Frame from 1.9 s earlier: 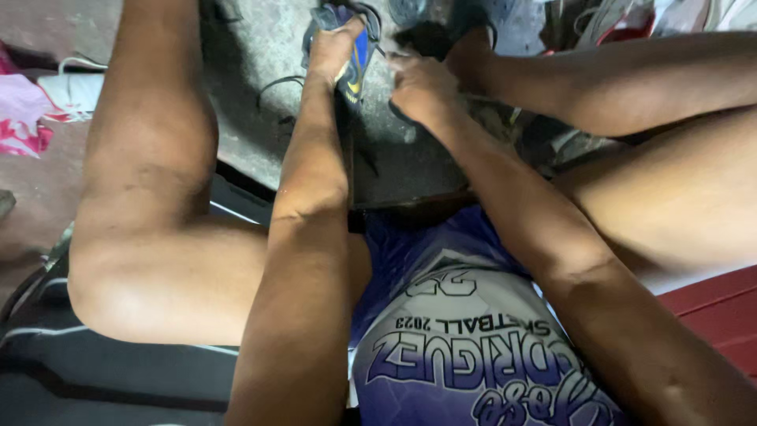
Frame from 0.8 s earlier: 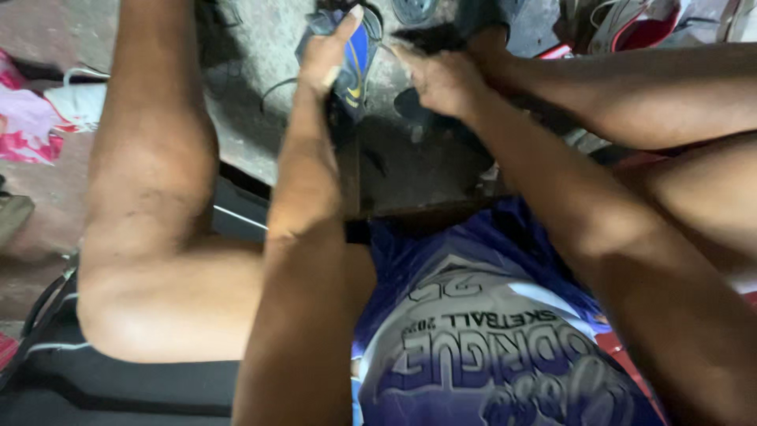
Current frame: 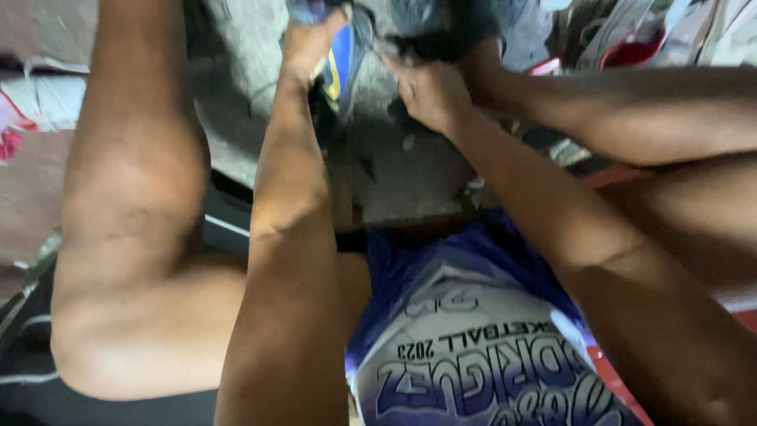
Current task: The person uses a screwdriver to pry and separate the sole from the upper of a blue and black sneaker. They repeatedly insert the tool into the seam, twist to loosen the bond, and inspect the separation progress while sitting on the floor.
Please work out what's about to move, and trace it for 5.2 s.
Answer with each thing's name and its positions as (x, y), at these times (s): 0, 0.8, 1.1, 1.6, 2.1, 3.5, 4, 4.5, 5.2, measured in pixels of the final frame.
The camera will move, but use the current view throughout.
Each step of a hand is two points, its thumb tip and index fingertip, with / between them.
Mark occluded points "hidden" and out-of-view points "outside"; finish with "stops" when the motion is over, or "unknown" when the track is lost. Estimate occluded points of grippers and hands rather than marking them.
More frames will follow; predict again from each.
blue and black sneaker with gold swoosh: (335, 65) (337, 61) (291, 20) (376, 27) (469, 272) (423, 192) (219, 47) (295, 10) (291, 62)
screwdriver with yellow and black handle: (393, 62) (390, 92) (379, 129) (339, 93) (339, 93) (339, 93) (339, 93) hidden hidden
left hand: (347, 8)/(339, 6) (360, 13)/(329, 44) outside/(283, 0) (413, 53)/(380, 35) (483, 262)/(482, 235) (431, 261)/(436, 169) (244, 49)/(242, 102) (289, 21)/(303, 41) (304, 32)/(308, 31)
right hand: (409, 83)/(387, 52) (391, 88)/(387, 95) (388, 143)/(396, 156) (549, 16)/outside outside/(530, 156) (546, 217)/(512, 103) (341, 15)/(341, 16) (323, 70)/(332, 55) (380, 66)/(393, 70)

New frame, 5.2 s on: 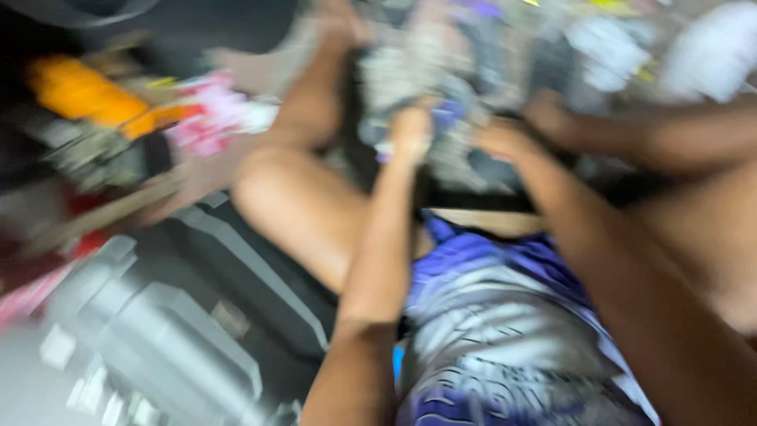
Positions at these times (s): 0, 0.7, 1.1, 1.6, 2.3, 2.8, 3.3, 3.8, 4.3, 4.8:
blue and black sneaker with gold swoosh: (412, 124) (408, 116) (434, 135) (426, 131) (431, 132) (432, 132) (428, 136) (429, 132) (426, 115) (430, 116)
screwdriver with yellow and black handle: hidden (506, 101) (509, 138) (509, 143) (504, 141) (494, 143) (485, 145) (503, 145) (497, 153) (496, 158)
left hand: (428, 105)/(430, 107) (433, 99)/(428, 98) (464, 113)/(458, 116) (458, 112)/(448, 123) (460, 114)/(449, 124) (467, 108)/(450, 107) (462, 115)/(447, 127) (462, 119)/(445, 133) (471, 145)/(452, 146) (476, 141)/(454, 144)
right hand: (477, 140)/(487, 146) (493, 120)/(491, 102) (517, 147)/(510, 138) (511, 148)/(507, 142) (505, 145)/(503, 139) (486, 150)/(485, 144) (484, 145)/(484, 137) (498, 149)/(498, 137) (501, 167)/(498, 160) (500, 172)/(497, 157)

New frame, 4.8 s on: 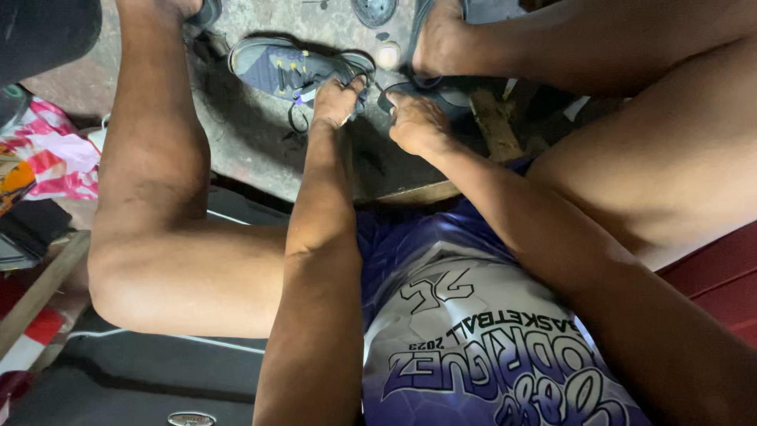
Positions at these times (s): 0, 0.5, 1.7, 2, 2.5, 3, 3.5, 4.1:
blue and black sneaker with gold swoosh: (298, 71) (297, 66) (295, 83) (287, 85) (296, 89) (294, 96) (291, 85) (250, 97)
screwdriver with yellow and black handle: (388, 98) (388, 98) (382, 89) (380, 87) (386, 95) (377, 81) (382, 73) hidden
left hand: (363, 76)/(345, 86) (363, 76)/(347, 85) (346, 66)/(339, 72) (346, 69)/(338, 83) (352, 70)/(337, 80) (345, 60)/(326, 78) (339, 45)/(326, 66) (272, 88)/(271, 65)
right hand: (398, 117)/(389, 96) (395, 112)/(388, 91) (379, 92)/(369, 83) (393, 102)/(381, 87) (388, 91)/(385, 94) (378, 85)/(373, 82) (385, 80)/(376, 73) (423, 173)/(368, 112)

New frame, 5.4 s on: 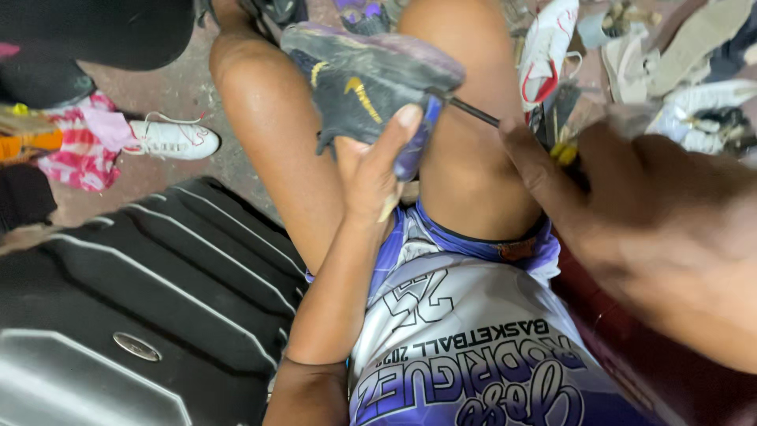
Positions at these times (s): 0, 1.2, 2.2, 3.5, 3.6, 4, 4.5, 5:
blue and black sneaker with gold swoosh: (369, 89) (394, 106) (356, 78) (369, 85) (369, 78) (371, 80) (377, 65) (367, 87)
screwdriver with yellow and black handle: (542, 142) (583, 172) (508, 101) (535, 138) (544, 143) (522, 128) (524, 80) (476, 40)
left hand: (409, 118)/(384, 81) (433, 160)/(405, 103) (395, 93)/(382, 67) (408, 104)/(389, 71) (405, 99)/(388, 72) (405, 96)/(394, 68) (408, 84)/(411, 66) (393, 128)/(374, 83)
right hand: (590, 210)/(529, 135) (602, 167)/(581, 129) (534, 152)/(491, 97) (598, 197)/(522, 135) (599, 218)/(532, 148) (525, 188)/(505, 118) (528, 125)/(499, 80) (541, 78)/(491, 56)

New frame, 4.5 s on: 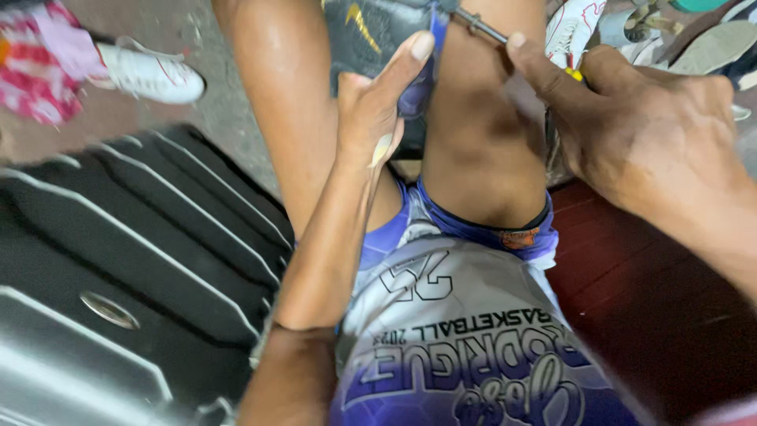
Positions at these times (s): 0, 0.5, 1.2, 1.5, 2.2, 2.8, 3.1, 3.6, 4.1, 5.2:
blue and black sneaker with gold swoosh: (381, 35) (369, 60) (367, 52) (403, 40) (288, 78) (374, 72) (382, 59) (382, 50) (389, 30) (402, 97)
screwdriver with yellow and black handle: (546, 62) (489, 17) (484, 75) (481, 97) (526, 68) hidden hidden hidden hidden hidden
left hand: (414, 59)/(417, 41) (396, 107)/(377, 56) (328, 98)/(345, 64) (415, 75)/outside (128, 77)/(191, 19) (324, 126)/(301, 53) (309, 65)/(309, 21) outside outside (406, 4)/(353, 50)
right hand: (545, 112)/(521, 59) (553, 64)/(503, 35) (546, 126)/(501, 77) (516, 148)/(487, 100) (508, 109)/(545, 16) (396, 123)/(370, 92) (362, 148)/(358, 120) (363, 105)/(352, 65) (373, 79)/(357, 46) (384, 112)/(354, 83)

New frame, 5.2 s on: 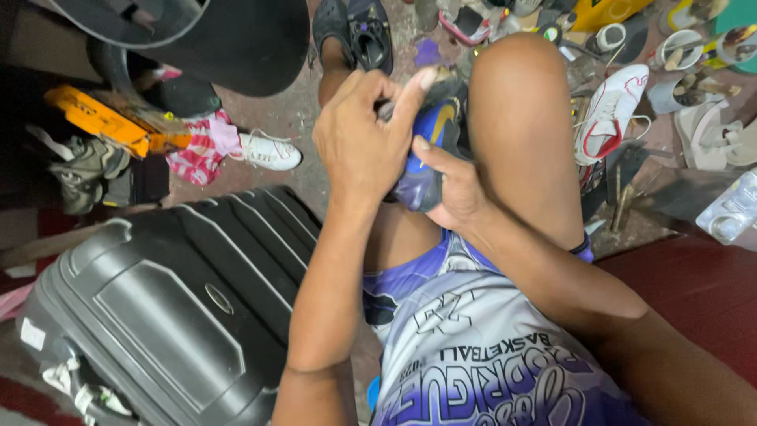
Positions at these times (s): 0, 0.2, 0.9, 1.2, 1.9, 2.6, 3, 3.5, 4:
blue and black sneaker with gold swoosh: (428, 136) (430, 155) (416, 137) (420, 146) (490, 139) (480, 116) (430, 105) (431, 105) (435, 98)
left hand: (424, 70)/(391, 100) (436, 74)/(408, 107) (410, 18)/(384, 66) (399, 4)/(378, 56) (493, 82)/(489, 57) (522, 46)/(463, 26) (405, 94)/(386, 83) (376, 69)/(381, 83) (359, 3)/(363, 57)
right hand: (417, 148)/(398, 127) (409, 161)/(397, 145) (406, 171)/(396, 158) (414, 171)/(401, 173) (532, 139)/(531, 81) (526, 74)/(493, 54) (445, 115)/(427, 84) (417, 132)/(412, 119) (431, 143)/(419, 137)

